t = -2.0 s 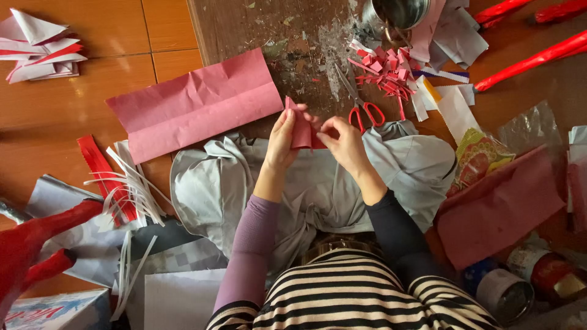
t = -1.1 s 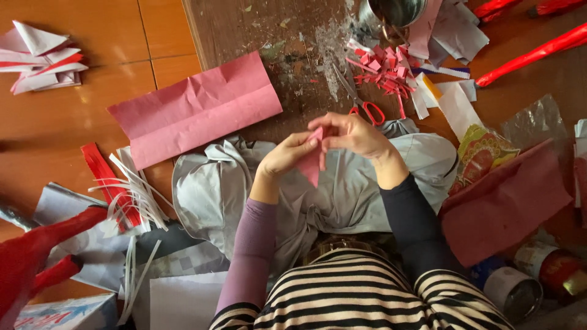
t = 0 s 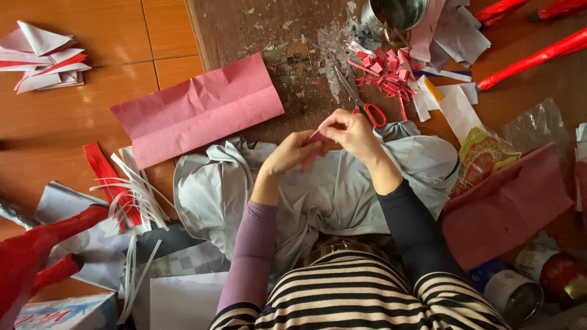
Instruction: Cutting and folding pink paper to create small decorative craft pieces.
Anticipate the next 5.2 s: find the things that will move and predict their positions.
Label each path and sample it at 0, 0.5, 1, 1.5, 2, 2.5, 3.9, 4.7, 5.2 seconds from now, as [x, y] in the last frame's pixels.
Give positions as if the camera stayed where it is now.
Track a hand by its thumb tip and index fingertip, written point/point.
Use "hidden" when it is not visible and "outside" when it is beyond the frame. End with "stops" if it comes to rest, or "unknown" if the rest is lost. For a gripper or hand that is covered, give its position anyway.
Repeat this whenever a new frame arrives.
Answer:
small folded pink paper cone: [314, 145] [315, 133] [315, 128] [319, 117] [314, 124] [313, 125] [318, 123] [315, 146] [328, 143]
left hand: [320, 143]/[326, 146] [316, 145]/[320, 126] [309, 136]/[315, 120] [312, 132]/[299, 102] [298, 119]/[303, 118] [298, 119]/[302, 119] [314, 127]/[312, 124] [306, 148]/[311, 150] [328, 146]/[330, 153]
right hand: [321, 130]/[321, 130] [332, 122]/[328, 119] [338, 115]/[335, 113] [344, 110]/[343, 107] [341, 119]/[333, 115] [341, 127]/[323, 116] [340, 117]/[336, 111] [345, 142]/[339, 145] [345, 139]/[332, 141]

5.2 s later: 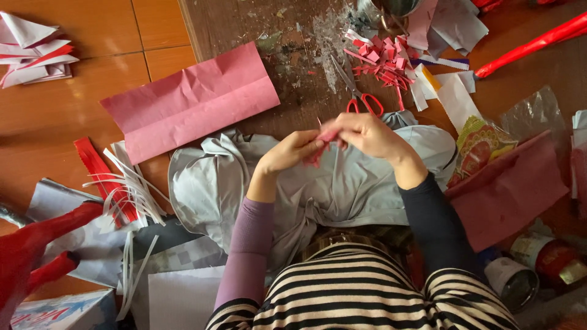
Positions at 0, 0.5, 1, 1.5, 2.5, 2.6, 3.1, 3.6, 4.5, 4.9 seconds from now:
small folded pink paper cone: [323, 140] [324, 126] [285, 115] [284, 115] [298, 124] [298, 124] [291, 119] [298, 123] [306, 121] [280, 120]
red-handled scissors: [357, 94] [357, 94] [349, 94] [326, 128] [294, 145] [294, 145] [299, 143] [301, 144] [319, 119] [358, 75]
left hand: [322, 143]/[324, 150] [317, 132]/[317, 136] [282, 114]/[286, 117] [279, 115]/[284, 114] [296, 118]/[296, 116] [296, 118]/[296, 116] [291, 115]/[288, 122] [296, 125]/[284, 121] [301, 124]/[301, 124] [267, 111]/[276, 108]
right hand: [339, 136]/[326, 138] [320, 124]/[324, 128] [343, 111]/[353, 89] [340, 129]/[326, 142] [305, 150]/[299, 123] [304, 150]/[300, 120] [304, 150]/[299, 137] [313, 153]/[304, 120] [304, 131]/[309, 120] [369, 67]/[363, 72]

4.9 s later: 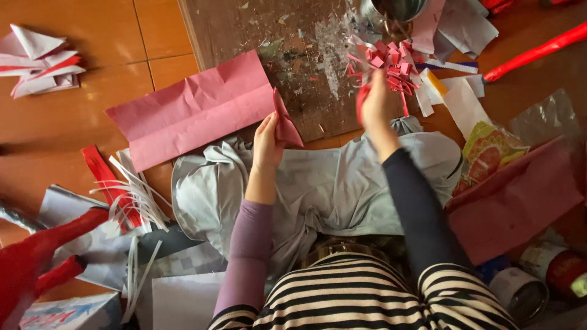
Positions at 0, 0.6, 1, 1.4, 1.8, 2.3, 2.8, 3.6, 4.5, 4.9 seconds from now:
small folded pink paper cone: [285, 124] [281, 128] [282, 116] [284, 30] outside outside outside outside outside hidden
red-handled scissors: [365, 81] [349, 104] [325, 89] stops
long pink paper sheet: [194, 110] [194, 110] [194, 110] [187, 103] [185, 107] [194, 110] [226, 102] [230, 97] [259, 129] [243, 113]
left hand: [273, 114]/[282, 112] [275, 115]/[281, 119] [274, 106]/[281, 112] [262, 105]/[266, 99] [260, 104]/[264, 99] [253, 117]/[252, 122] [248, 112]/[252, 115] [242, 109]/[239, 114] [237, 116]/[241, 102] [208, 101]/[213, 91]
right hand: [376, 71]/[370, 76] [352, 113]/[358, 98] [288, 133]/[285, 116] [292, 49]/[290, 51] outside [267, 104]/[283, 90] [308, 103]/[303, 86] [288, 91]/[299, 65] [295, 136]/[299, 134] [298, 138]/[307, 135]

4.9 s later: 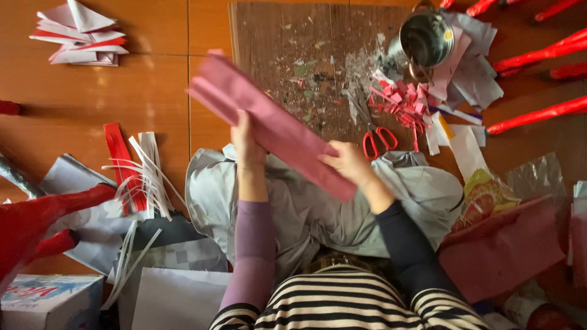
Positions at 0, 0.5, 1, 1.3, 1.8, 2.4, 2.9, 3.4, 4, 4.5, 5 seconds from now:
red-handled scissors: [371, 128] [371, 128] [362, 135] [359, 136] [322, 173] [314, 153] [310, 151] [303, 148] [350, 156] [367, 141] [376, 142]
long pink paper sheet: [271, 126] [273, 120] [268, 120] [267, 117] [260, 113] [269, 114] [270, 120] [262, 123] [239, 121] [243, 131] [241, 147]
left hand: [241, 111]/[246, 102] [233, 122]/[238, 111] [263, 125]/[265, 119] [261, 123]/[264, 117] [255, 120]/[260, 114] [267, 122]/[268, 115] [268, 129]/[271, 125] [260, 130]/[262, 128] [256, 122]/[250, 120] [247, 125]/[255, 123] [291, 130]/[289, 132]
right hand: [320, 157]/[327, 155] [355, 117]/[355, 121] [368, 150]/[371, 134] [357, 155]/[365, 134] [317, 185]/[319, 179] [305, 156]/[306, 157] [303, 151]/[304, 152] [300, 151]/[298, 153] [337, 154]/[346, 151] [356, 151]/[363, 142] [346, 140]/[351, 136]

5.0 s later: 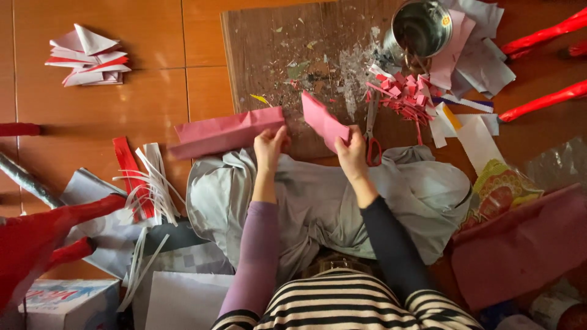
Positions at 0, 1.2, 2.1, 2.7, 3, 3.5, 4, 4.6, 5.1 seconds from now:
red-handled scissors: [370, 134] [369, 138] [341, 181] [340, 185] [340, 184] [353, 172] [352, 171] [367, 160] [327, 171]
small pink paper rectangle: [325, 122] [291, 111] [284, 108] [281, 105] [283, 106] [300, 124] [302, 123] [304, 119] [299, 117]
left hand: [284, 126]/[284, 129] [275, 128]/[278, 126] [269, 129]/[271, 125] [267, 127]/[269, 125] [268, 128]/[270, 126] [280, 135]/[282, 134] [281, 134]/[283, 132] stops
right hand: [339, 134]/[344, 130] [358, 156]/[373, 132] [359, 195]/[328, 191] [358, 202]/[326, 196] [359, 199]/[327, 199] [383, 185]/[336, 179] [371, 186]/[340, 186] [375, 166]/[353, 168] [315, 177]/[318, 170]

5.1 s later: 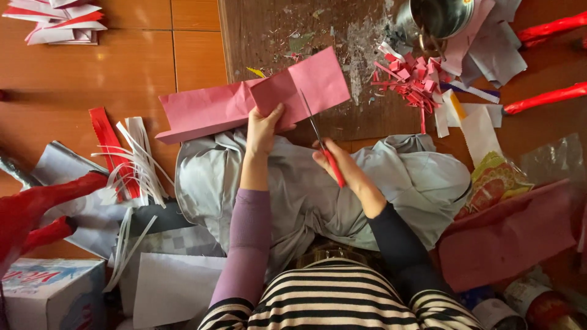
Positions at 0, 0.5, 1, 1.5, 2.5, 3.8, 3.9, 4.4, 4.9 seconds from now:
red-handled scissors: [324, 148] [320, 141] [316, 142] [315, 138] [340, 148] [348, 197] [354, 195] [351, 186] [353, 184]
small pink paper rectangle: [299, 89] [306, 96] [300, 104] [302, 108] [315, 157] [302, 127] [310, 133] [318, 150] [327, 162]
left hand: [280, 104]/[283, 101] [289, 107]/[291, 103] [289, 111]/[292, 109] [291, 114]/[292, 111] [315, 155]/[318, 153] [292, 124]/[288, 91] [296, 130]/[294, 96] [308, 145]/[316, 121] [320, 158]/[332, 137]
right hand: [313, 155]/[315, 147] [311, 143]/[312, 146] [308, 142]/[308, 148] [305, 136]/[308, 148] [326, 148]/[335, 134] [350, 219]/[339, 206] [360, 216]/[341, 206] [364, 205]/[344, 208] [359, 195]/[340, 203]

